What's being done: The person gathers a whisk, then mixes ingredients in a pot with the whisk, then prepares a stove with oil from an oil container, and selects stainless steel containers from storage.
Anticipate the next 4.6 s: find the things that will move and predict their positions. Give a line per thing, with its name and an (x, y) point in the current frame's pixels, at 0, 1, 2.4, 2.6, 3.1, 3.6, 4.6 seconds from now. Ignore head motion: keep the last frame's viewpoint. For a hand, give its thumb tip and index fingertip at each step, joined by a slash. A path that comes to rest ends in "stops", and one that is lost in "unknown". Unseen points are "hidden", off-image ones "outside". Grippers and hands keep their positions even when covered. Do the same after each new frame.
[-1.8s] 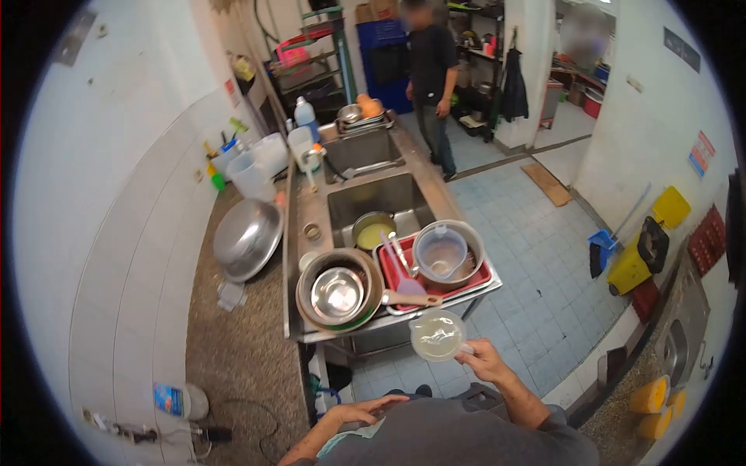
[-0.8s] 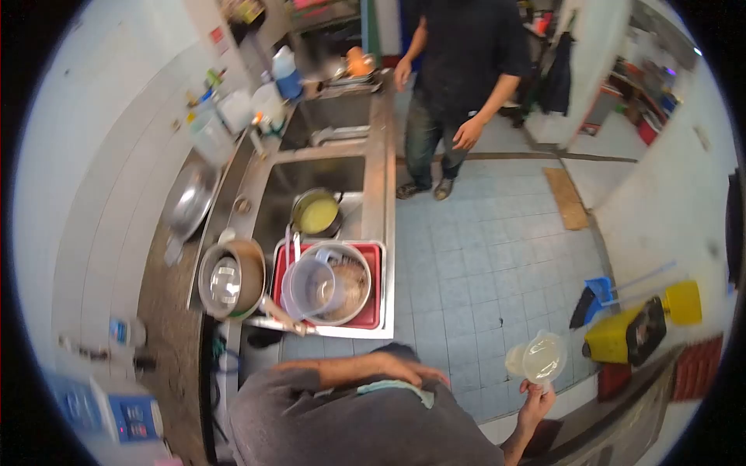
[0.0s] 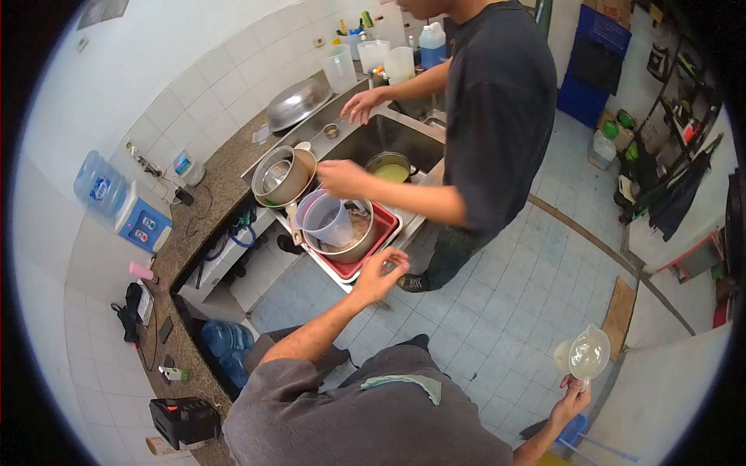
clear plastic measuring cup: (584, 354) (666, 335) hidden hidden hidden (725, 213) (723, 208)
left hand: (409, 270)/(408, 261) (525, 306)/(516, 306) (672, 251)/(667, 250) (691, 244)/(687, 244) (691, 259)/(688, 259) (697, 279)/(694, 280) (700, 285)/(697, 284)
right hand: (581, 378)/(573, 375) (664, 351)/(657, 354) unknown

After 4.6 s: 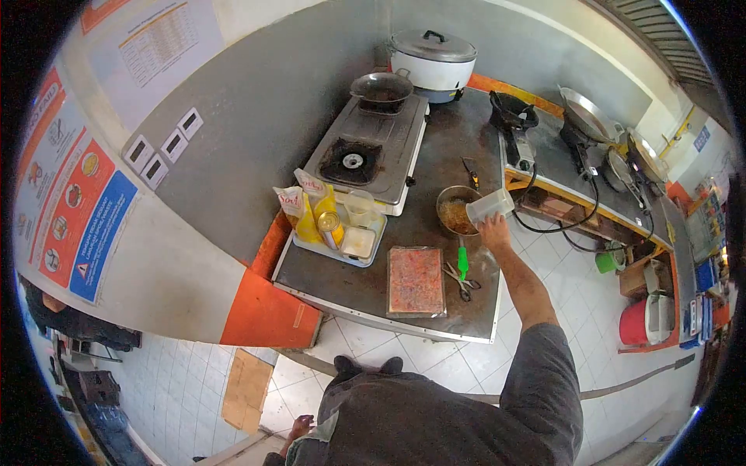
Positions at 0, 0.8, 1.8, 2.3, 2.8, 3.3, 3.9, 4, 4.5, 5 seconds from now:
clear plastic measuring cup: (490, 207) (305, 273) hidden hidden hidden hidden hidden hidden hidden hidden
metal wire whisk: hidden hidden hidden hidden (264, 106) (264, 106) (247, 114) (232, 103) (122, 118) (78, 228)
left hand: (311, 417)/(311, 412) (247, 436)/(250, 435) (172, 379)/(179, 383) (60, 208)/(57, 205) (70, 151)/(63, 145) (126, 99)/(128, 85) (178, 140)/(186, 138) (176, 140)/(185, 138) (154, 122)/(159, 113) (91, 203)/(96, 208)
right hand: (485, 228)/(485, 222) (309, 279)/(317, 269) (163, 327)/(169, 330) (104, 196)/(106, 193) (147, 153)/(149, 152) (167, 87)/(168, 83) (232, 82)/(238, 76) (215, 76)/(219, 66) (112, 107)/(104, 106) (60, 202)/(54, 213)

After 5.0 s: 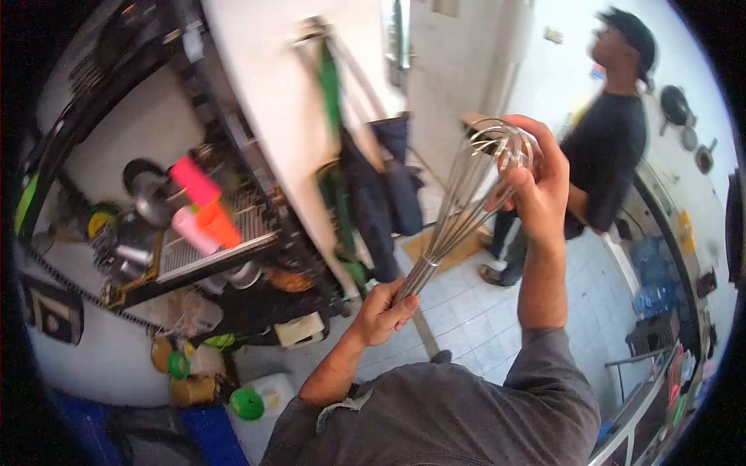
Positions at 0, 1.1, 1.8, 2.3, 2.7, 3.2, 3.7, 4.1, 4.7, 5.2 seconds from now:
metal wire whisk: (464, 204) (482, 134) (338, 79) (262, 77) (237, 96) (258, 83) (278, 85) (280, 93) (281, 89) (274, 91)
steel saucepan with green handle: hidden hidden (228, 119) (228, 119) (228, 118) (253, 93) (273, 94) stops
left hand: (415, 296)/(414, 306) (449, 110)/(443, 110) (365, 105)/(359, 113) (257, 93)/(263, 96) (246, 106)/(251, 103) (269, 84)/(275, 83) (288, 90)/(294, 92) stops
right hand: (508, 171)/(520, 124) (492, 138)/(492, 137) (358, 67)/(353, 68) (276, 63)/(272, 64) (245, 80)/(241, 83) (262, 65)/(258, 69) (280, 68)/(277, 72) (283, 77)/(279, 81) (284, 72)/(279, 77) (277, 76)/(274, 80)

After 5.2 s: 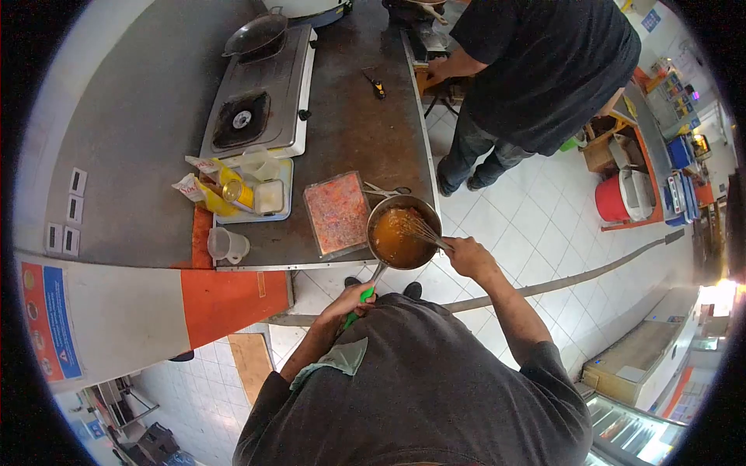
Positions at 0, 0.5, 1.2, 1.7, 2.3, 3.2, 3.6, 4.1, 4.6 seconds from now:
metal wire whisk: (428, 235) (410, 250) (406, 252) (433, 252) (411, 231) (414, 245) (401, 228) (406, 235) (425, 239)
right hand: (448, 250)/(442, 239) (435, 272)/(427, 256) (426, 275)/(425, 274) (457, 255)/(459, 254) (436, 240)/(431, 231) (452, 258)/(433, 246) (429, 243)/(428, 237) (423, 238)/(424, 237) (445, 251)/(442, 246)

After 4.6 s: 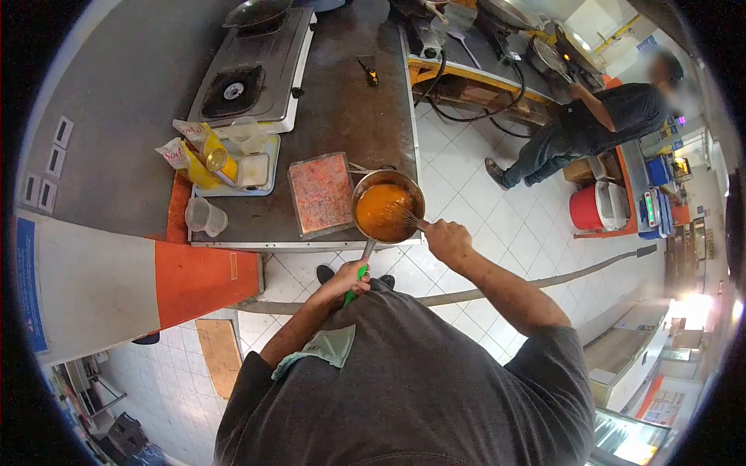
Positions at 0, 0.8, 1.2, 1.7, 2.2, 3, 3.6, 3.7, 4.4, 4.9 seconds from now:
metal wire whisk: (413, 220) (411, 204) (389, 206) (401, 220) (389, 211) (396, 207) (387, 208) (396, 202) (388, 204) (401, 200)
right hand: (433, 233)/(428, 228) (438, 224)/(435, 219) (409, 212)/(409, 210) (438, 234)/(420, 223) (416, 225)/(402, 214) (418, 221)/(414, 215) (406, 225)/(406, 224) (416, 214)/(415, 211) (409, 217)/(406, 211) (422, 210)/(421, 207)

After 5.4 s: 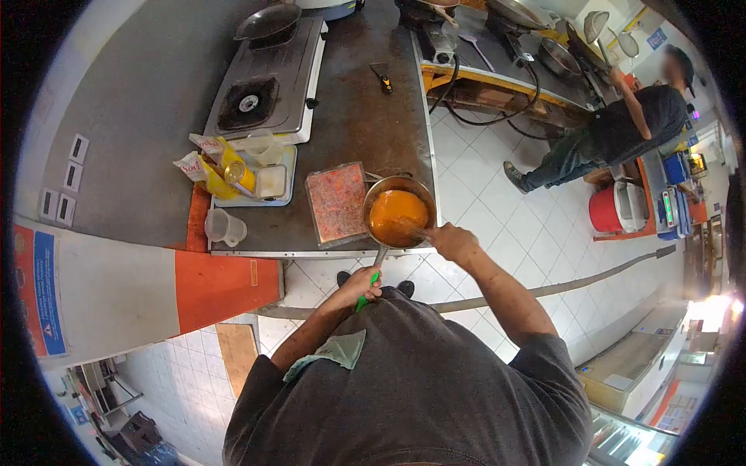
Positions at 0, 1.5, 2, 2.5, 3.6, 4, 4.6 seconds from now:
right hand: (431, 241)/(430, 239) (424, 243)/(427, 241) (439, 259)/(427, 244) (434, 251)/(434, 251) (436, 249)/(437, 246) stops

